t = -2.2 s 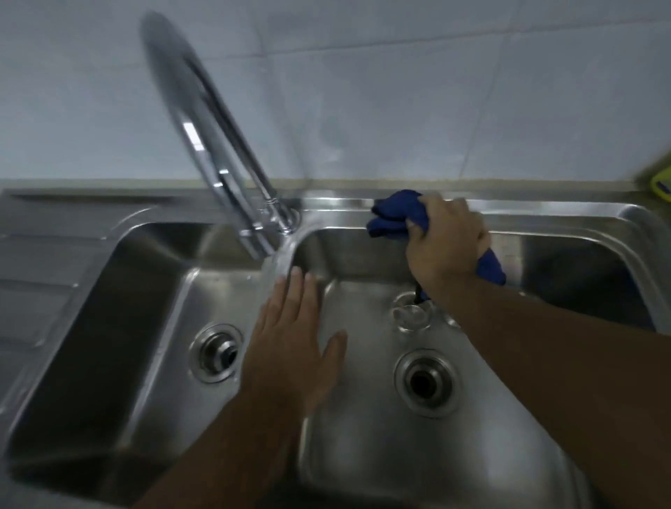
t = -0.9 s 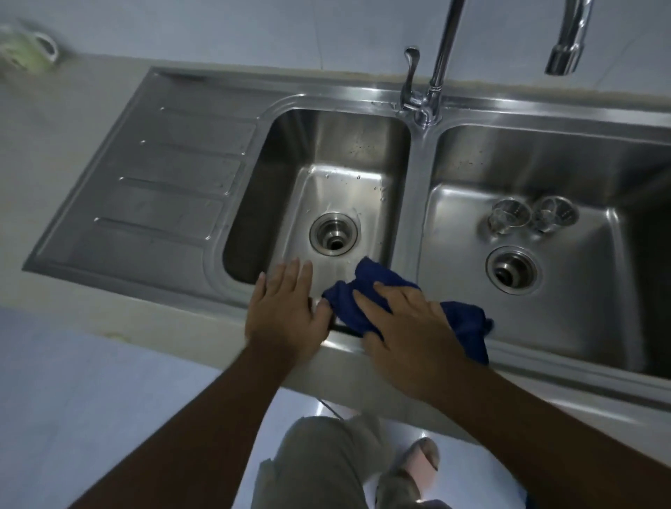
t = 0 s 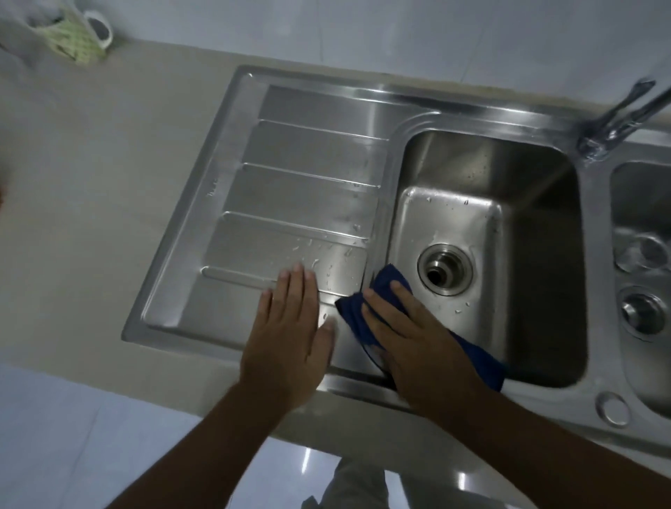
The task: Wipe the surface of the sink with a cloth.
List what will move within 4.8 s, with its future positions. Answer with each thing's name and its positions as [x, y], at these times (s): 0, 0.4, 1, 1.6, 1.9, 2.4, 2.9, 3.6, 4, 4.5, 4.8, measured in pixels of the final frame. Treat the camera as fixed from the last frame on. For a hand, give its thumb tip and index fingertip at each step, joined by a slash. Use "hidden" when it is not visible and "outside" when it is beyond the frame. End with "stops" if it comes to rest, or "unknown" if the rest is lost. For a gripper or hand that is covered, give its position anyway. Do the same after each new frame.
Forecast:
blue cloth: [409, 320] [384, 195] [493, 145] [474, 201] [466, 204] [434, 214] [446, 318] [466, 204] [433, 230] [435, 269] [473, 291]
left hand: [327, 316]/[307, 270] [356, 264]/[345, 219] [406, 182]/[390, 142] [403, 185]/[389, 146] [400, 186]/[389, 146] [403, 184]/[389, 144] [413, 207]/[395, 161] [408, 216]/[391, 165] stops
right hand: [377, 347]/[362, 305] [376, 214]/[360, 184] [494, 173]/[479, 147] [454, 215]/[483, 194] [449, 212]/[476, 198] [399, 219]/[404, 199] [411, 343]/[398, 315] [452, 219]/[460, 194] [402, 262]/[404, 241] [409, 279]/[420, 259] [463, 326]/[459, 296]

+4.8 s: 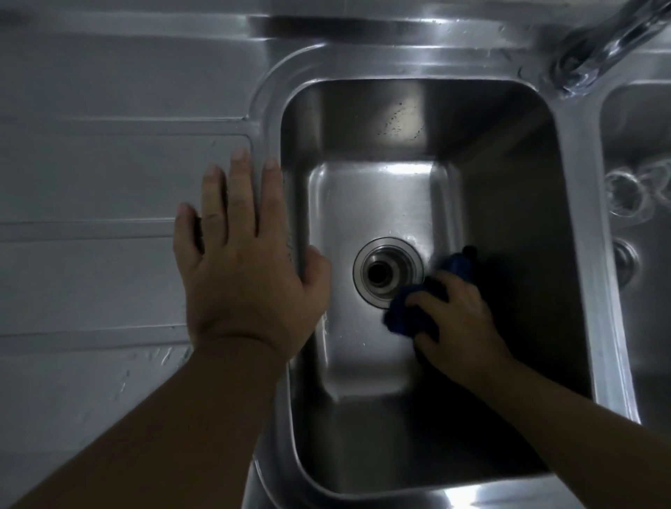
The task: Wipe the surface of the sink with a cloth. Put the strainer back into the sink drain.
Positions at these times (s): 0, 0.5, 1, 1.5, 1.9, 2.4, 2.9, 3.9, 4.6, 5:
blue cloth: [428, 296] [389, 193] [365, 301] [435, 346] [422, 210] [362, 323] [446, 487] outside outside hidden
left hand: [306, 247]/[260, 167] [311, 245]/[262, 166] [309, 241]/[261, 160] [295, 295]/[242, 225] [303, 288]/[245, 216] [300, 289]/[245, 216] [360, 410]/[304, 334] outside outside outside
right hand: [422, 344]/[411, 307] [333, 180]/[351, 160] [327, 352]/[318, 307] [421, 389]/[408, 333] [390, 230]/[406, 189] [349, 379]/[336, 328] [401, 455]/[408, 416] outside outside outside

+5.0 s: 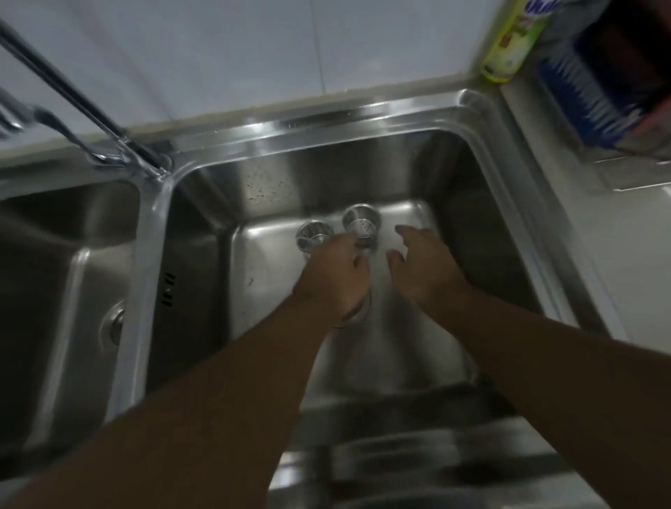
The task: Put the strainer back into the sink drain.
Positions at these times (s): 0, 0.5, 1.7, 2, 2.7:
metal sink strainer: [362, 222] [370, 229] [337, 298] stops
metal sink strainer: [315, 237] hidden [317, 238] [317, 262] [20, 475]
left hand: [359, 259]/[358, 245] [354, 216]/[355, 210] [300, 231]/[301, 223] [295, 257]/[296, 251] outside
right hand: [389, 253]/[398, 228] [378, 239]/[380, 228] [326, 234]/[332, 238] [336, 258]/[336, 258] [57, 436]/[33, 450]

